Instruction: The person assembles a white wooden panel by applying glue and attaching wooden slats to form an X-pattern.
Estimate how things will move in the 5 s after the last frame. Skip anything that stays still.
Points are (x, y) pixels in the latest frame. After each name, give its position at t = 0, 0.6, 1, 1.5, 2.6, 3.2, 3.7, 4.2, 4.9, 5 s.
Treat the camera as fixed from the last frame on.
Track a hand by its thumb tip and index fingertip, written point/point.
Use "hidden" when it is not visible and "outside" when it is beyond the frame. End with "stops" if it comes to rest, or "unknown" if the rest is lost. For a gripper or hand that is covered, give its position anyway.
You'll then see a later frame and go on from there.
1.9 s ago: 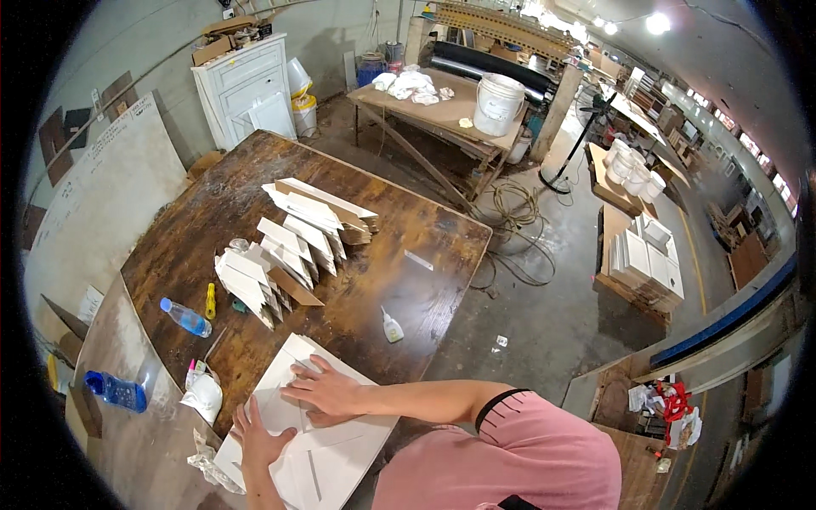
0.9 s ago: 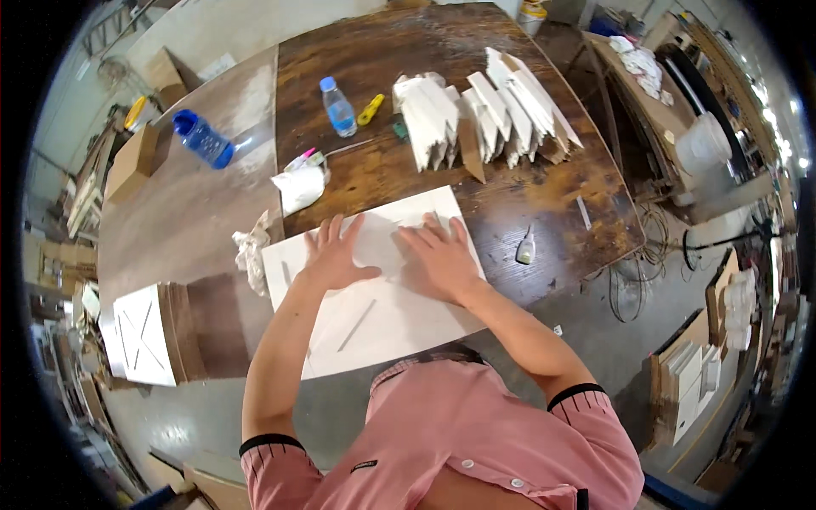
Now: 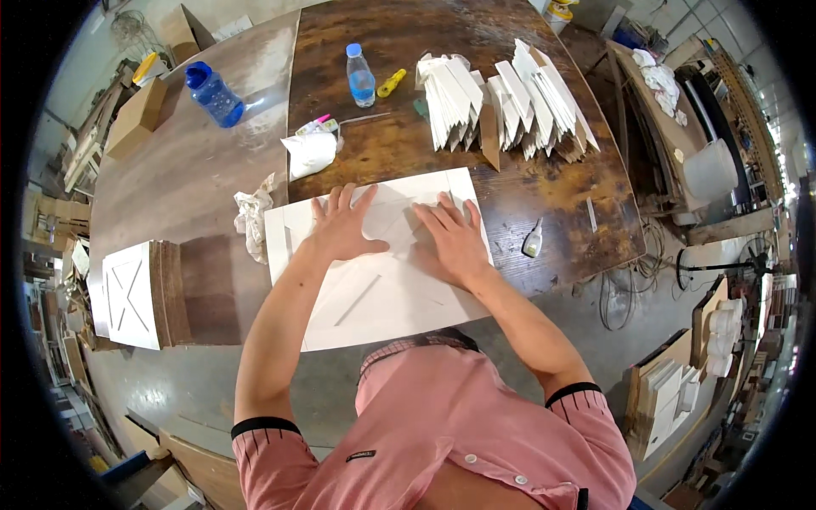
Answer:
white wooden panel with X-pattern slats: (380, 258) (384, 257) (385, 258) (381, 259) (388, 251) (388, 253) (375, 257) (388, 260) (313, 293) (278, 304)
small white glue bottle: (533, 240) (533, 240) (533, 240) (533, 240) (525, 239) (527, 219) stops
right hand: (420, 249)/(420, 207) (422, 245)/(421, 204) (424, 246)/(422, 205) (418, 246)/(422, 200) (520, 248)/(532, 232) (507, 223)/(520, 202) (495, 230)/(496, 226) (494, 258)/(501, 244) (444, 252)/(439, 246) (414, 256)/(404, 251)

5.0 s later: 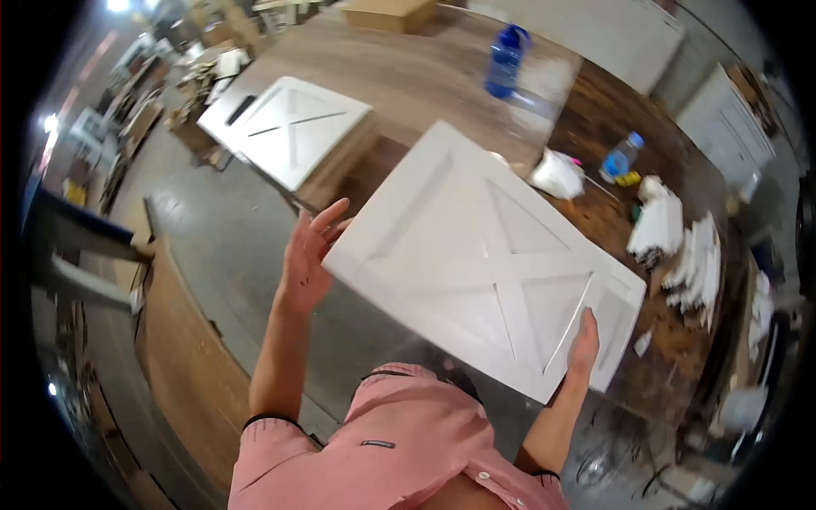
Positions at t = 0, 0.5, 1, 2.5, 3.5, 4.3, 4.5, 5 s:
white wooden panel with X-pattern slats: (485, 265) (347, 155) (290, 130) stops
small white glue bottle: (643, 342) (643, 342) (643, 342) (643, 342) (643, 342) (643, 342) (643, 340) (651, 292)
left hand: (312, 217)/(350, 206) (292, 183)/(296, 186) (250, 158)/(256, 165) (277, 222)/(284, 224) (456, 263)/(464, 258) (472, 255)/(465, 231) (477, 255)/(466, 234) (482, 260)/(467, 237)
right hand: (586, 308)/(573, 300) (444, 165)/(444, 168) (359, 136)/(372, 153) (376, 252)/(372, 267) (468, 353)/(469, 353) (598, 355)/(601, 351) (628, 347)/(630, 347) (645, 298)/(647, 295)

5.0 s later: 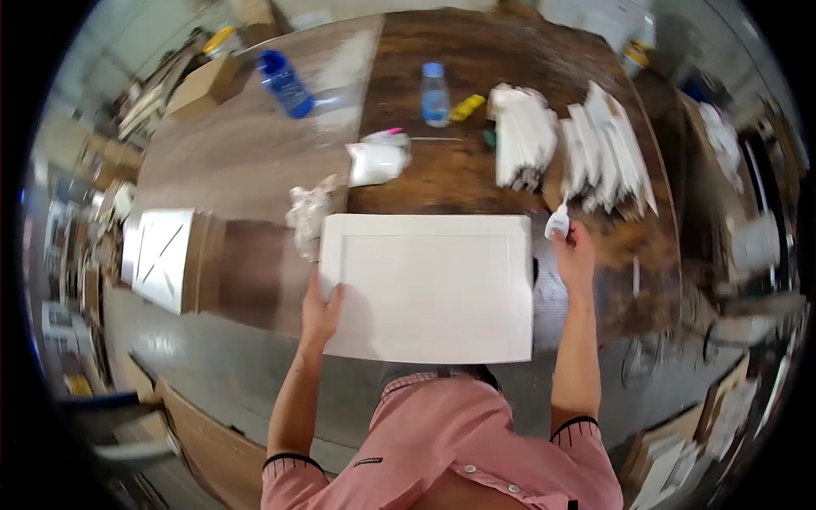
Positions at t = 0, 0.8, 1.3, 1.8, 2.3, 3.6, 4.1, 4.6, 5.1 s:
small white glue bottle: (557, 223) (460, 172) stops
left hand: (340, 284)/(324, 267) (358, 280)/(332, 259) (363, 282)/(338, 258) (204, 284)/(198, 276) (183, 287)/(164, 291) (180, 283)/(165, 285) (186, 288)/(168, 288) (189, 306)/(182, 287) (185, 311)/(180, 292)
right hand: (553, 233)/(557, 226) (556, 219)/(562, 206) (544, 310)/(545, 304) (558, 275)/(566, 272) (580, 273)/(588, 272) (571, 270)/(572, 273) (557, 279)/(575, 270) (227, 301)/(236, 279) (191, 302)/(213, 284)

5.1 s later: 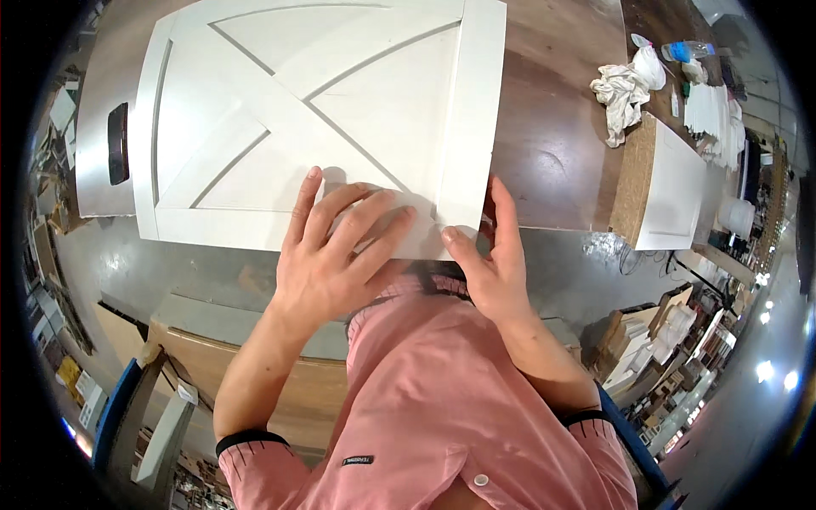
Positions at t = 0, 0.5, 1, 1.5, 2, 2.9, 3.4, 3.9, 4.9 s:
white wooden panel with X-pattern slats: (293, 105) (293, 102) (293, 98) (315, 97) (352, 100) (373, 75) (338, 84) (339, 57) (288, 105)
small white glue bottle: (675, 102) (675, 102) (675, 102) (675, 102) (675, 102) (675, 102) (660, 105) (685, 120) (540, 164)
left hand: (384, 254)/(402, 217) (392, 253)/(407, 217) (398, 254)/(408, 218) (403, 203)/(394, 178) (396, 201)/(390, 171) (376, 221)/(374, 189) (390, 226)/(383, 193) (394, 231)/(379, 196) (269, 225)/(295, 232)
right hand: (444, 232)/(481, 178) (436, 216)/(478, 163) (436, 216)/(477, 163) (425, 214)/(471, 155) (417, 240)/(459, 169) (676, 119)/(678, 114) (662, 99)/(661, 88) (672, 106)/(678, 107) (540, 174)/(533, 141)

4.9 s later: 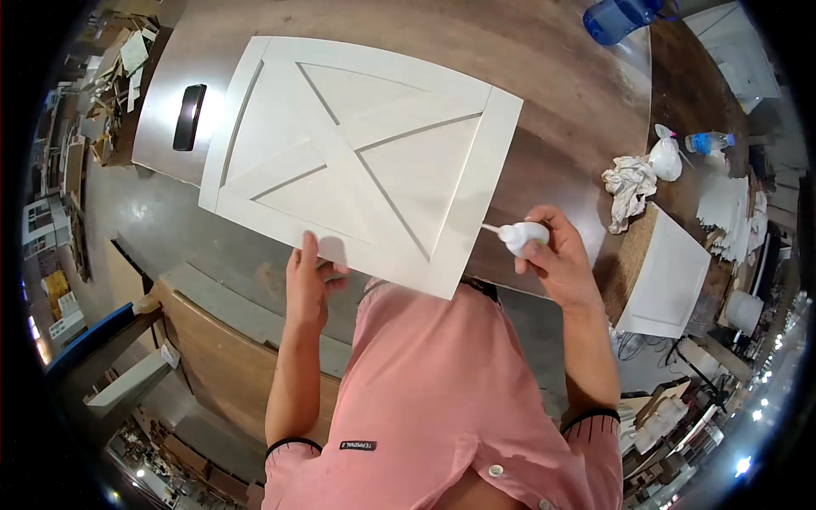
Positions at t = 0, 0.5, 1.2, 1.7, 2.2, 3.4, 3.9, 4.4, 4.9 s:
white wooden panel with X-pattern slats: (345, 148) (345, 154) (360, 180) (363, 186) (354, 193) (355, 191) (355, 190) (361, 187) (367, 190)
small white glue bottle: (523, 236) (492, 237) (523, 243) (514, 256) (511, 280) (504, 286) (504, 287) (511, 274) (514, 269)
left hand: (307, 231)/(325, 243) (314, 241)/(331, 253) (352, 100)/(355, 67) (352, 99)/(353, 65) (339, 102)/(343, 63) (349, 98)/(349, 62) (347, 99)/(351, 66) (358, 100)/(361, 72) (377, 150)/(397, 112)
right hand: (523, 244)/(525, 217) (490, 238)/(487, 219) (529, 240)/(523, 217) (512, 255)/(513, 239) (503, 281)/(512, 269) (493, 286)/(511, 274) (495, 287)/(509, 276) (503, 273)/(513, 263) (519, 265)/(520, 258)

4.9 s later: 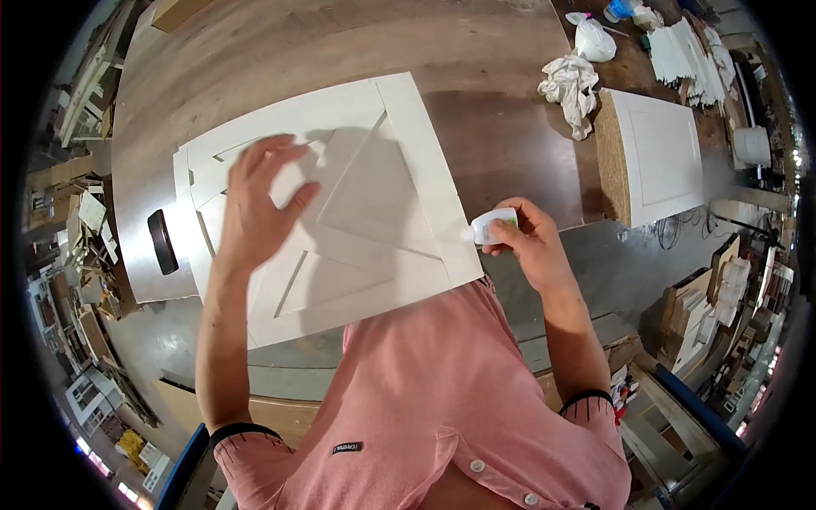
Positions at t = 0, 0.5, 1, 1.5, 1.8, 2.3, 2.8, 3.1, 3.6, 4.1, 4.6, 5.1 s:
small white glue bottle: (492, 227) (497, 167) stops
left hand: (306, 191)/(303, 150) (396, 263)/(387, 186) (395, 271)/(383, 188) (397, 273)/(385, 194) (402, 267)/(386, 195) (415, 266)/(394, 200) (419, 278)/(414, 249) (420, 289)/(424, 273) (419, 287)/(424, 269) (431, 297)/(426, 274) (436, 300)/(428, 275) (439, 303)/(421, 279)
right hand: (493, 221)/(491, 214) (502, 172)/(509, 162) (498, 176)/(506, 159) (515, 170)/(515, 155) (448, 256)/(456, 184) (448, 263)/(456, 202) (458, 260)/(457, 204) (452, 258)/(454, 204) (478, 249)/(474, 236) (482, 289)/(453, 268) (482, 296)/(456, 272) (481, 298)/(454, 272)

